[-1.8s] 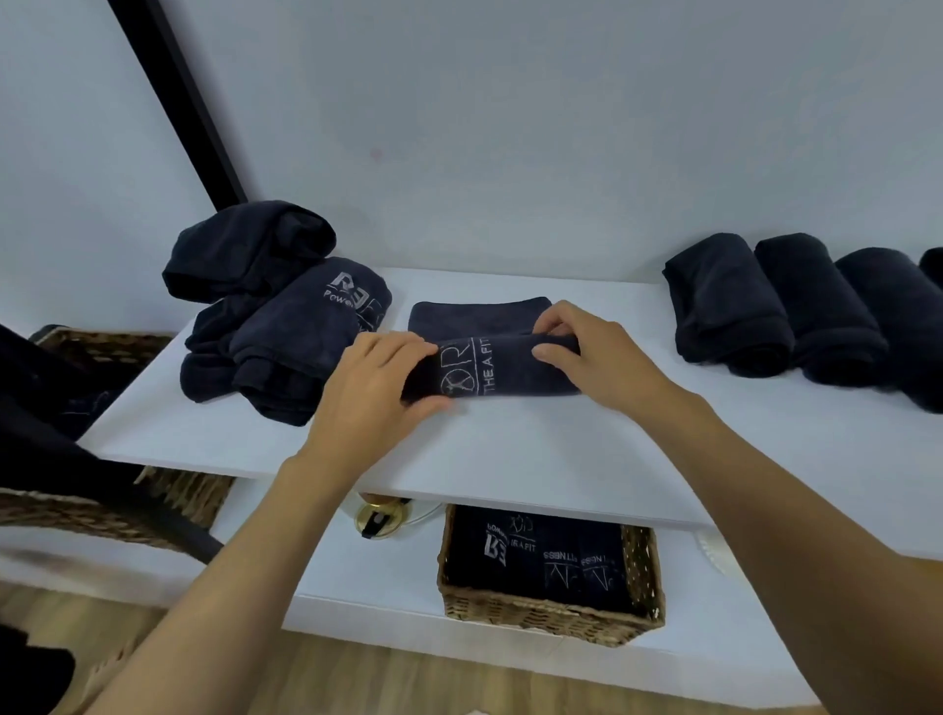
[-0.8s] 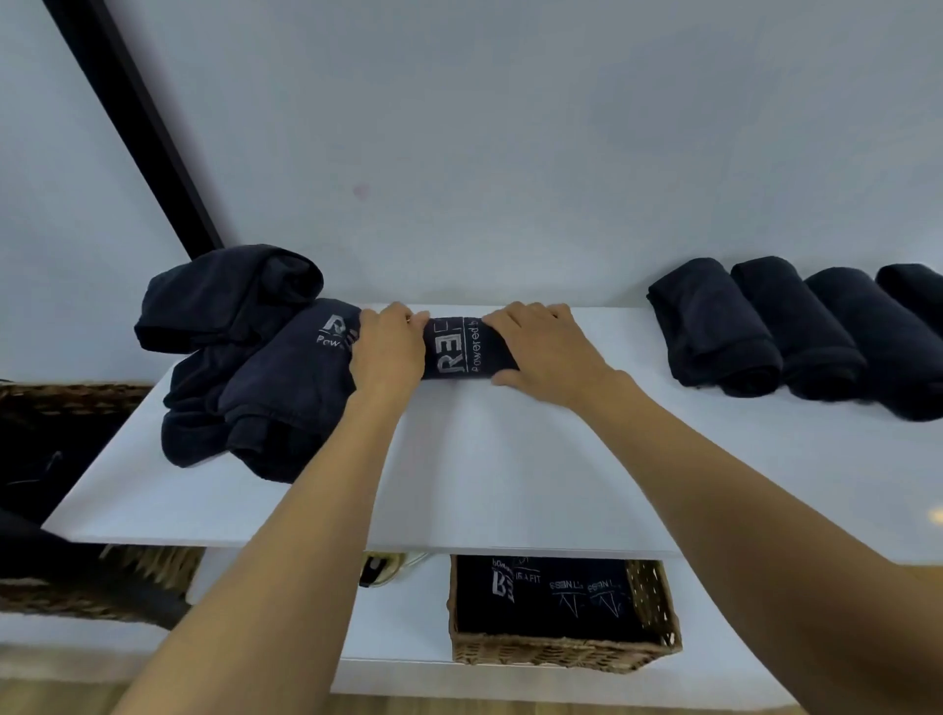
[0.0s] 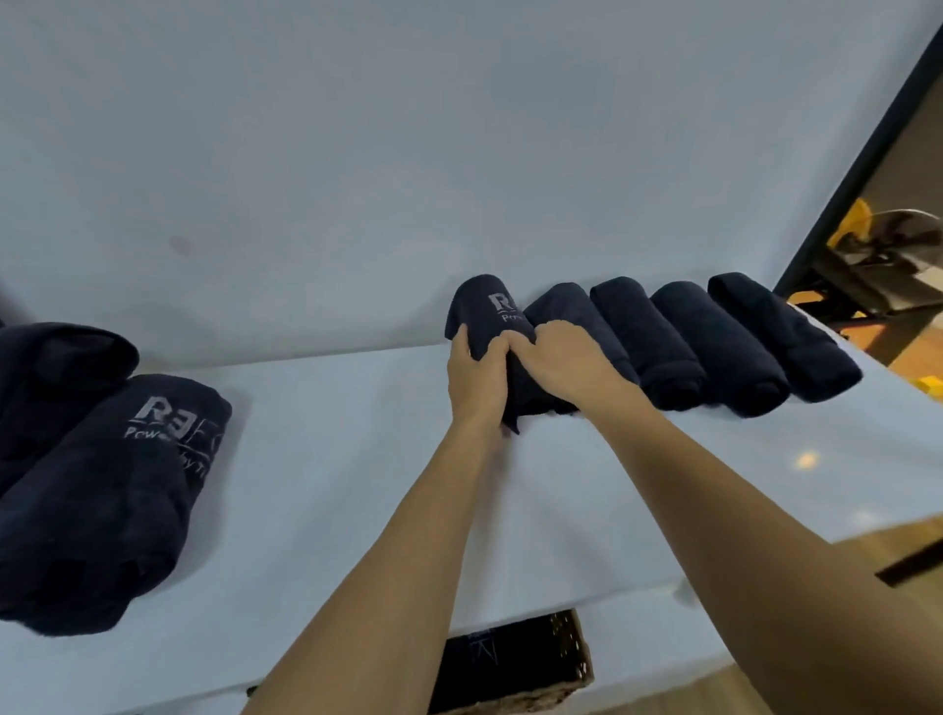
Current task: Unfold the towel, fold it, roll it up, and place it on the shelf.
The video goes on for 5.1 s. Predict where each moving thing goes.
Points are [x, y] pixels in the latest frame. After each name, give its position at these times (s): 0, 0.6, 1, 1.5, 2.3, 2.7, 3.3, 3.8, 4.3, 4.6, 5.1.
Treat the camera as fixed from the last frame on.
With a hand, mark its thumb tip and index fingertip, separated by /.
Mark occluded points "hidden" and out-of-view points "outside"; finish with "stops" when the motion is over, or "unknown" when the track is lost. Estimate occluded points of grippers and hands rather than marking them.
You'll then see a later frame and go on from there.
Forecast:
navy towel with white logo: [501, 336] [516, 339] [534, 377] stops
navy towel with white logo: [111, 501] [111, 501] [111, 501] [112, 471] [326, 328] [357, 312] [316, 370] [369, 332] [446, 363] [433, 344] [400, 366]
left hand: [504, 341]/[465, 318] [514, 352]/[504, 394] [236, 433]/[247, 444] [27, 564]/[70, 510] outside outside/[214, 92] [266, 97]/[325, 119] outside/[337, 24] [261, 68]/[279, 74] [308, 171]/[301, 176] outside
right hand: [513, 332]/[529, 356] [537, 336]/[532, 332] [254, 410]/[222, 403] [115, 589]/[117, 512] [327, 154]/[344, 174] [439, 63]/[417, 89] [250, 133]/[285, 67] [309, 50]/[322, 36] outside/[442, 10] outside [496, 224]/[495, 238]

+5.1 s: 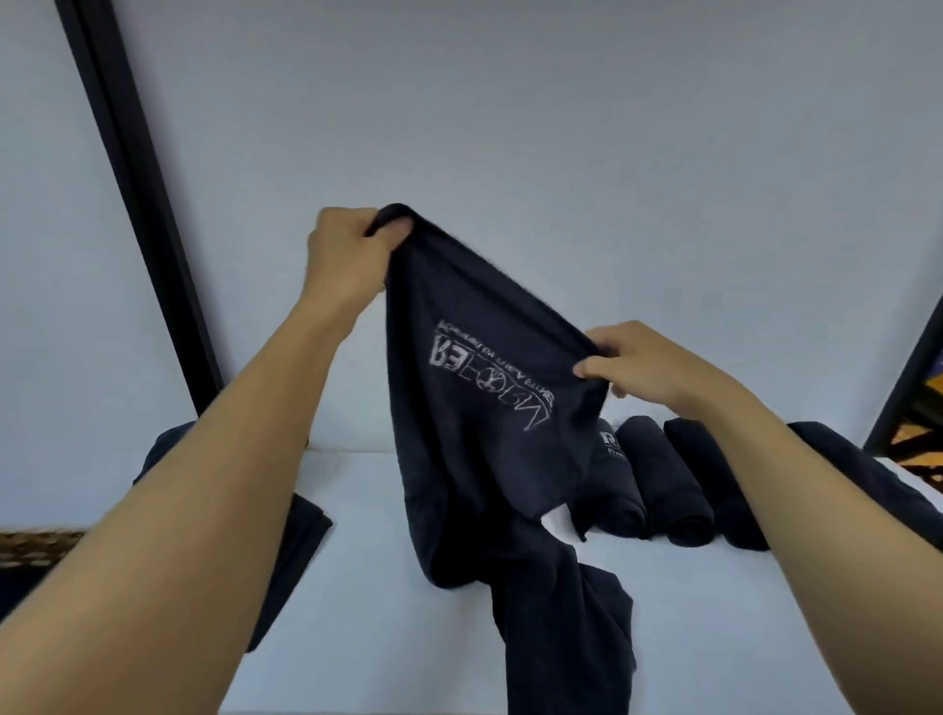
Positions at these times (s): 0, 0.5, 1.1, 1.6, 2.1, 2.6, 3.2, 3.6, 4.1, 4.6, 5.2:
navy towel with white logo: [501, 464] [495, 384] [475, 182] [472, 246] [448, 510] [454, 564] [440, 587] [417, 539] [475, 429] [459, 386] [464, 362]
left hand: [406, 223]/[398, 254] [370, 154]/[375, 162] outside outside [334, 330]/[315, 356] [372, 496]/[352, 469] [301, 624]/[284, 605] [259, 457]/[244, 477] [237, 237]/[226, 154] [197, 188]/[197, 161] [221, 196]/[201, 134]
right hand: [580, 370]/[578, 379] [622, 194]/[608, 194] outside outside [597, 359]/[607, 363] [567, 482]/[560, 471] [553, 680]/[595, 696] [629, 461]/[632, 470] [726, 153]/[709, 110] [715, 160]/[715, 130] [701, 198]/[714, 121]

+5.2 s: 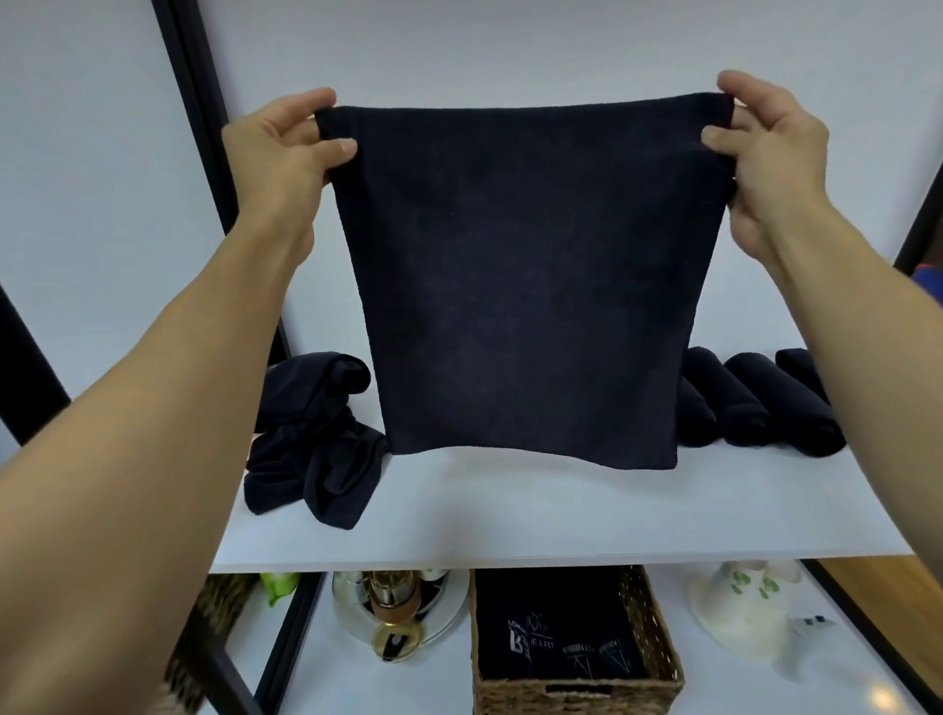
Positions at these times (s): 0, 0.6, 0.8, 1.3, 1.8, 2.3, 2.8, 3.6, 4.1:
navy towel with white logo: [528, 280] [511, 286] [509, 252] [510, 492] [494, 471] [493, 468] [489, 485] [502, 490] [496, 490]
left hand: [348, 153]/[328, 105] [369, 167]/[366, 155] [366, 158]/[358, 145] [348, 441]/[360, 427] [396, 411]/[392, 404] [459, 521]/[454, 466] [373, 491]/[364, 478] [466, 429]/[457, 401] [433, 598]/[464, 557]
right hand: [709, 142]/[718, 83] [647, 155]/[647, 151] [659, 142]/[661, 138] [661, 440]/[661, 438] [602, 406]/[600, 398] [544, 498]/[531, 458] [543, 475]/[538, 476] [536, 494]/[535, 456] [557, 536]/[550, 543]

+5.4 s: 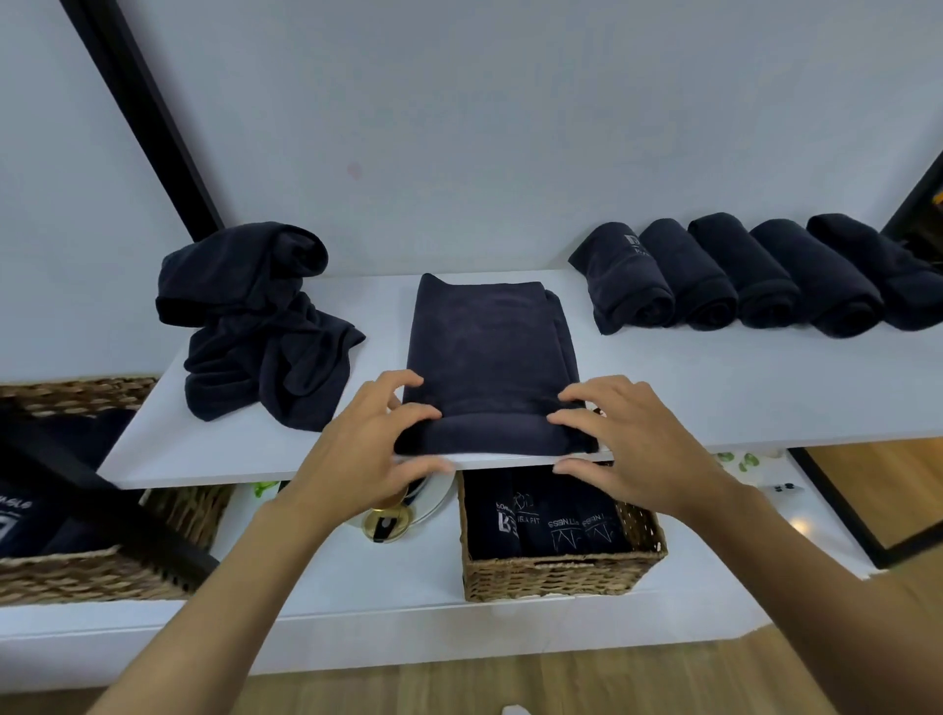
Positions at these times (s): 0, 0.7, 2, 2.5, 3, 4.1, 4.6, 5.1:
navy towel with white logo: [491, 376] [495, 325] [495, 281] [492, 285] [470, 298] [562, 222] [588, 230] [544, 224]
left hand: [454, 457]/[436, 423] [427, 365]/[435, 365] [444, 352]/[448, 354] [459, 386]/[447, 344] [445, 330]/[447, 341] [559, 266]/[547, 261] [580, 262]/[552, 260] [354, 323]/[347, 333]
right hand: [557, 458]/[556, 424] [558, 385]/[551, 371] [530, 354]/[530, 347] [523, 375]/[514, 338] [532, 337]/[524, 338] [570, 252]/[570, 241] [604, 273]/[598, 269] [382, 324]/[354, 318]

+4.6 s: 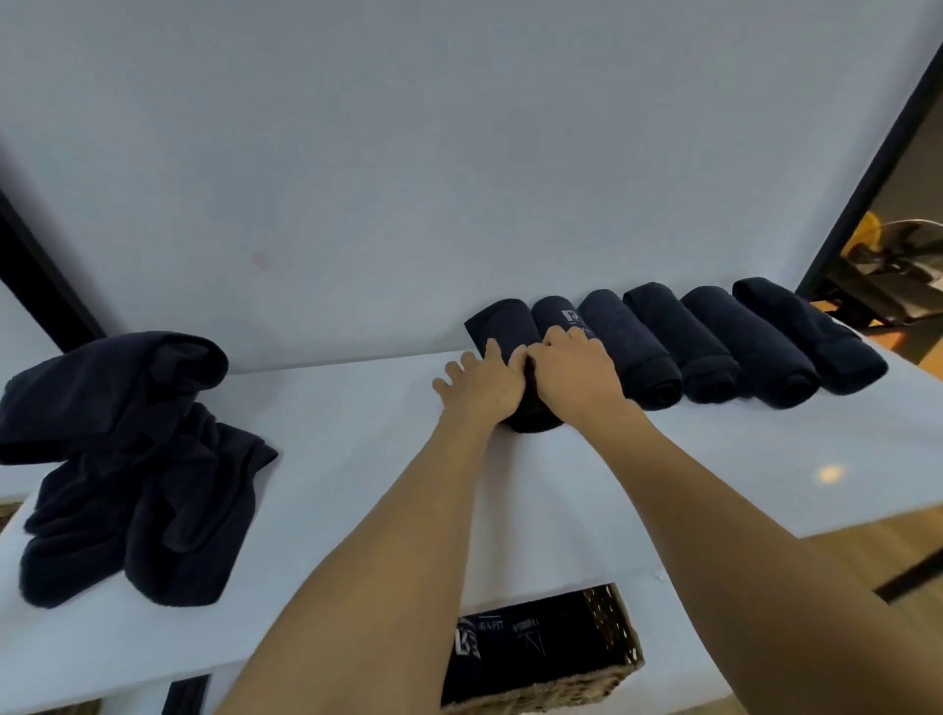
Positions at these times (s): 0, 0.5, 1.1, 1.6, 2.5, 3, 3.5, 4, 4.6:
navy towel with white logo: [516, 351] [513, 387] stops
navy towel with white logo: [147, 509] [147, 509] [77, 517] [226, 441] [459, 223] [492, 347] [444, 259] [380, 343] [281, 22]
left hand: [517, 348]/[488, 341] [251, 456]/[242, 468] [164, 505]/[187, 485] [57, 23]/[117, 37] outside outside [268, 83]/[288, 30] [164, 193]/[178, 210] outside
right hand: [543, 359]/[537, 352] [287, 453]/[254, 446] [173, 508]/[143, 489] [166, 217]/[173, 195] outside/[644, 57] outside outside outside/[571, 19] outside

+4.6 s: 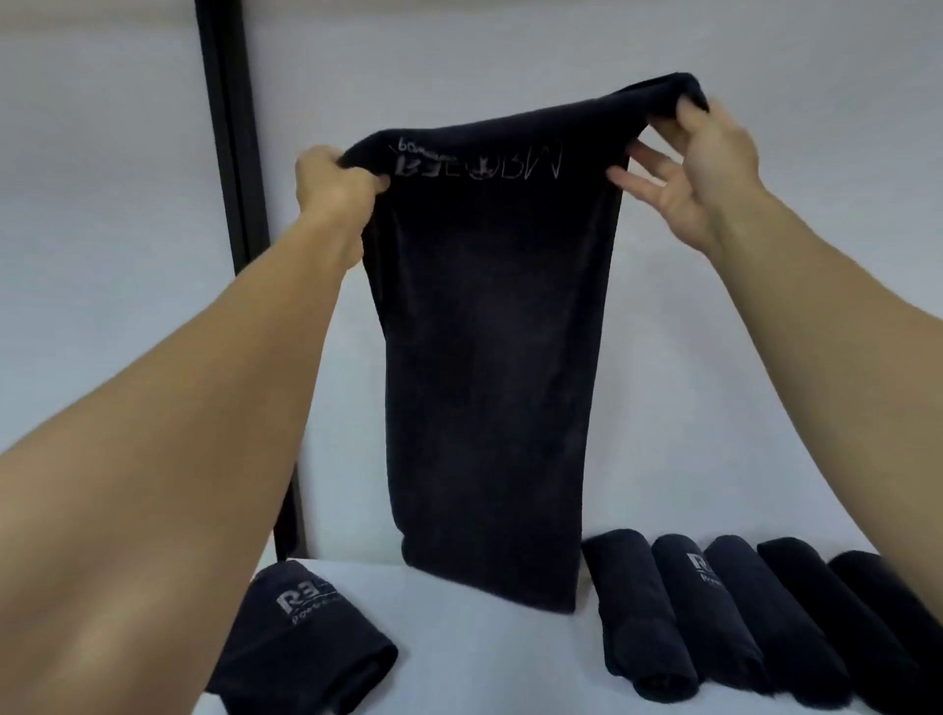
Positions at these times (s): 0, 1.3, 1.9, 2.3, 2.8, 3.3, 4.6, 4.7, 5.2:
navy towel with white logo: [486, 346] outside outside outside outside outside outside outside outside
left hand: [382, 192]/[373, 174] [359, 627]/[358, 590] outside outside [361, 706]/[347, 702] [331, 656]/[334, 642] outside outside [214, 701]/outside
right hand: [676, 107]/[658, 96] [528, 626]/[534, 590] outside outside [581, 707]/outside [594, 614]/[596, 627] outside outside outside

